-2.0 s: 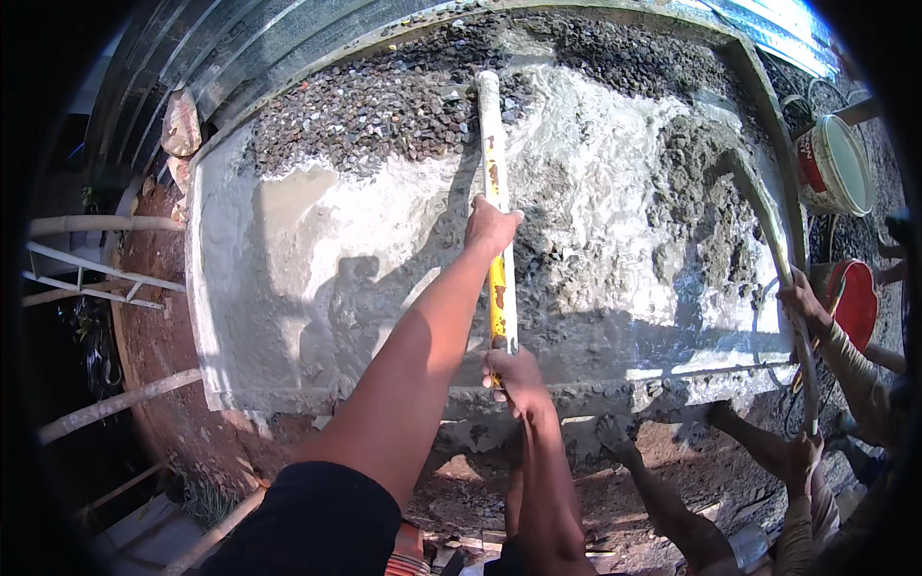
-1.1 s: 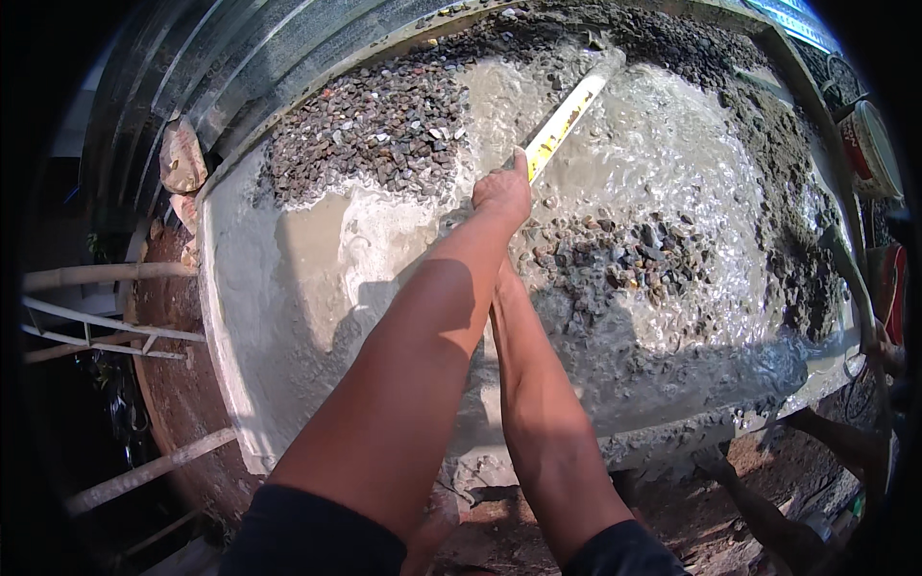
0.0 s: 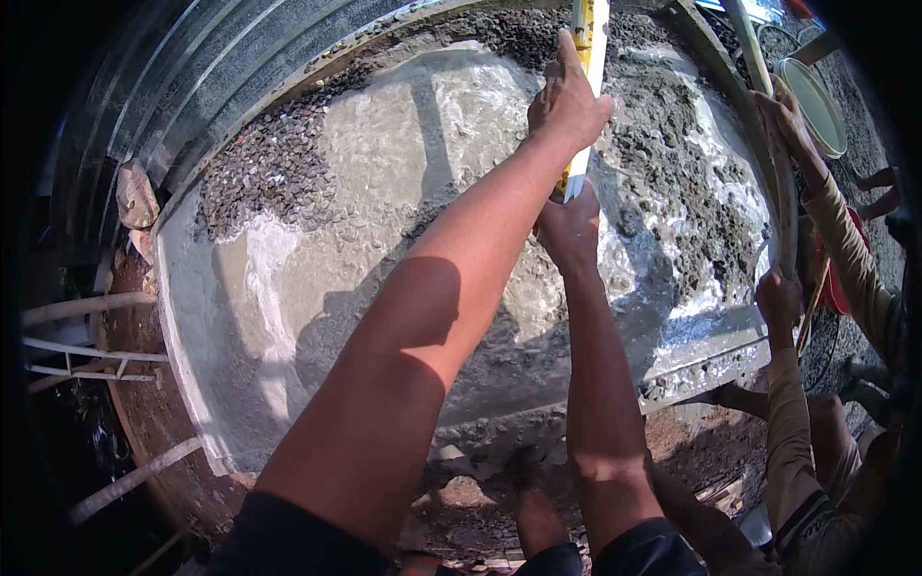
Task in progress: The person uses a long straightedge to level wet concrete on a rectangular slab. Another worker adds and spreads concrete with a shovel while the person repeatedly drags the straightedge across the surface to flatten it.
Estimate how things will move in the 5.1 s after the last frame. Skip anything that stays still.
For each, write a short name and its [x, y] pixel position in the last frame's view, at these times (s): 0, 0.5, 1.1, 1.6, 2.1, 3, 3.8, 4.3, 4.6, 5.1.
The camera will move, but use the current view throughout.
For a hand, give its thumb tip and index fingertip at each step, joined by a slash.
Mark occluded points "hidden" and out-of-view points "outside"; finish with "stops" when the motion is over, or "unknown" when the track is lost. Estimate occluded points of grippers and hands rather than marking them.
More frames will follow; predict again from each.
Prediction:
hoe with white and yellow handle: [589, 50] [558, 165] [425, 306] [390, 172] [471, 313] [425, 232] [521, 404] [577, 389] [508, 228] [461, 269]
left hand: [612, 106]/[552, 38] [566, 238]/[527, 202] [459, 398]/[467, 379] [429, 171]/[430, 194] [495, 317]/[490, 321] [450, 229]/[449, 240] [560, 417]/[538, 411] [600, 412]/[585, 407] [531, 237]/[518, 246] [476, 272]/[459, 274]
right hand: [534, 197]/[553, 189] [521, 301]/[534, 299] [464, 505]/[488, 484] [446, 238]/[457, 222] [537, 509]/[560, 482] [501, 424]/[523, 388] [623, 564]/[643, 536] outside/[610, 565] [559, 439]/[577, 416] [503, 469]/[519, 450]

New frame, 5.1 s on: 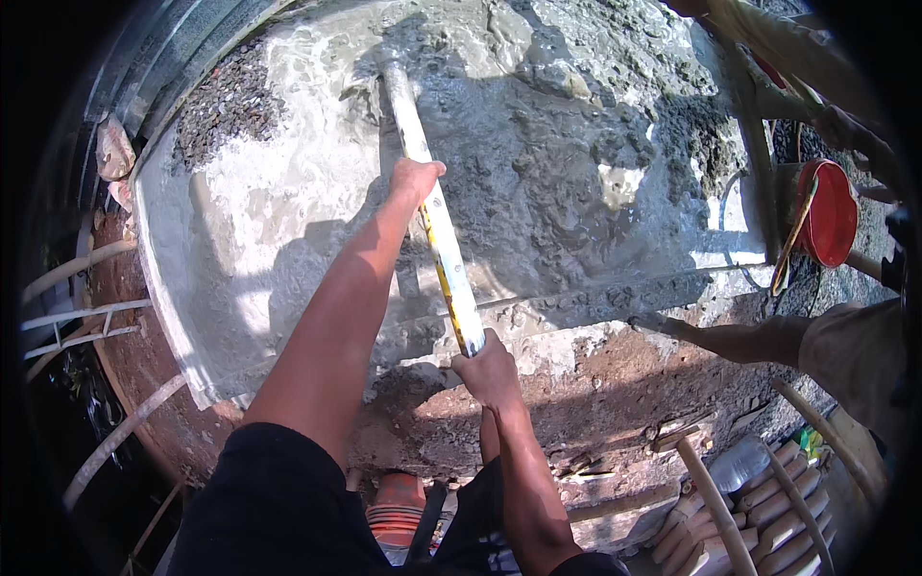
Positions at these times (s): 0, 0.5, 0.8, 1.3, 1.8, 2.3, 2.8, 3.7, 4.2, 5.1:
hoe with white and yellow handle: [421, 161] [454, 357] [539, 336] [544, 112] [601, 199] [399, 321] [500, 230] [494, 239] [588, 288] [567, 203]
left hand: [438, 169]/[423, 173] [498, 391]/[479, 382] [560, 377]/[542, 358] [569, 127]/[544, 123] [594, 230]/[575, 198] [421, 360]/[407, 347] [522, 244]/[506, 247] [515, 256]/[496, 253] [609, 302]/[601, 309] [576, 228]/[552, 212]
right hand: [458, 357]/[476, 340] [551, 528]/[571, 512] [535, 516]/[558, 508] [540, 316]/[560, 308] [495, 378]/[494, 378] [401, 540]/[426, 522] [477, 475]/[500, 448] [493, 453]/[512, 439] [601, 517]/[626, 493] [514, 404]/[527, 393]

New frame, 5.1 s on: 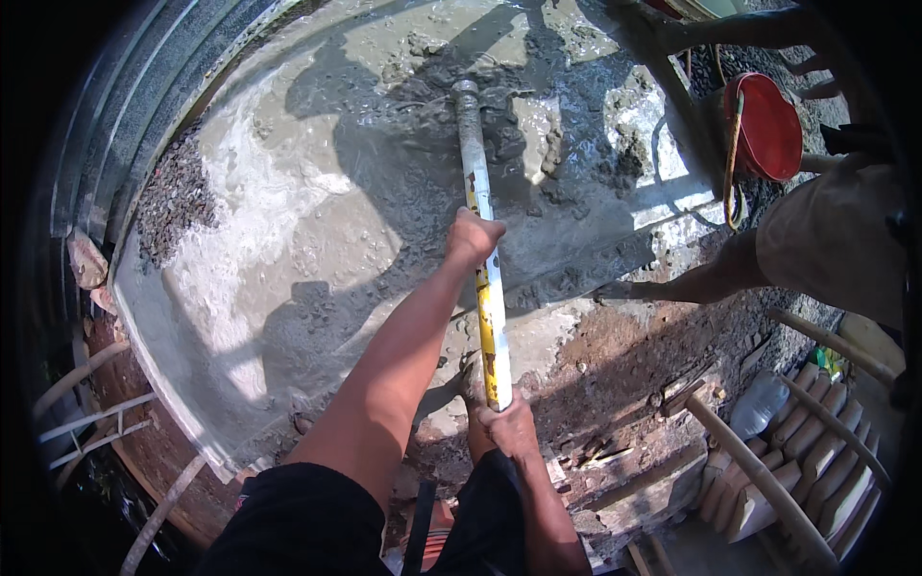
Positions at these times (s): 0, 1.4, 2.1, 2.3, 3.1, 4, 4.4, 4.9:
hoe with white and yellow handle: [480, 209] [420, 305] [300, 369] [351, 326] [453, 294] [267, 360] [392, 291] [507, 281]
left hand: [497, 229]/[474, 221] [325, 406]/[318, 380] [238, 510]/[223, 493] [265, 453]/[250, 432] [346, 370]/[337, 348] [193, 493]/[182, 476] [307, 421]/[293, 395] [406, 371]/[394, 343]
right hand: [481, 410]/[495, 396] [457, 256]/[454, 265] [285, 363]/[287, 369] [364, 292]/[365, 297] [520, 240]/[516, 249] [264, 351]/[265, 359] [410, 246]/[421, 250] [561, 226]/[565, 234]

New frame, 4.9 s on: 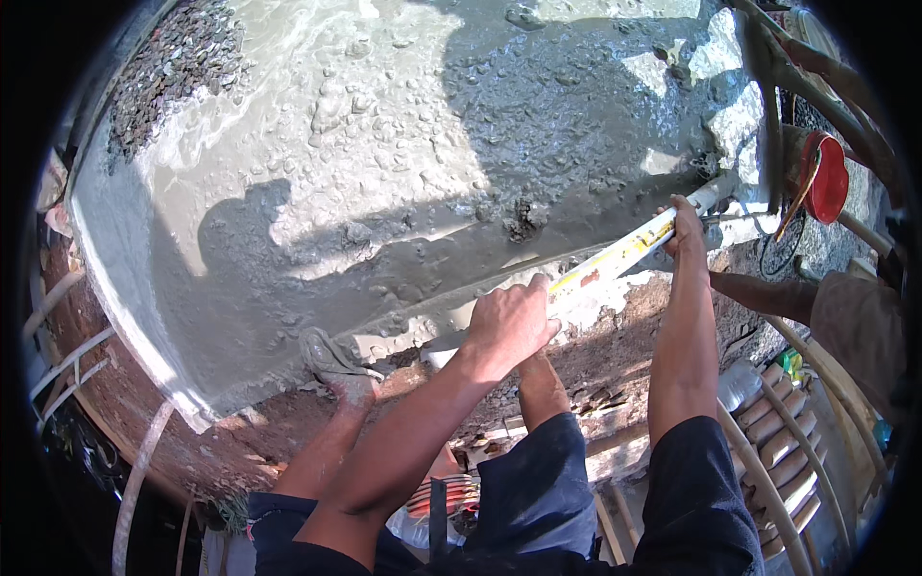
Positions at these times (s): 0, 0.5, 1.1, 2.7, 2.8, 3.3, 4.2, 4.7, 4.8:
hoe with white and yellow handle: [644, 239] [407, 273] [476, 332] [435, 238] [367, 259] [592, 170] [202, 243] [494, 106] [544, 159]
left hand: [557, 323]/[536, 285] [252, 444]/[229, 412] [367, 541]/[333, 514] [302, 427]/[271, 395] [261, 468]/[233, 443] [468, 243]/[446, 218] [136, 476]/[108, 447] [217, 122]/[227, 75] [326, 253]/[316, 191]
right hand: [672, 195]/[667, 202] [430, 218]/[432, 225] [473, 284]/[467, 291] [442, 209]/[455, 209] [333, 269]/[367, 254] [644, 127]/[636, 135] [208, 196]/[215, 205] [558, 102]/[539, 109] [582, 128]/[575, 136]

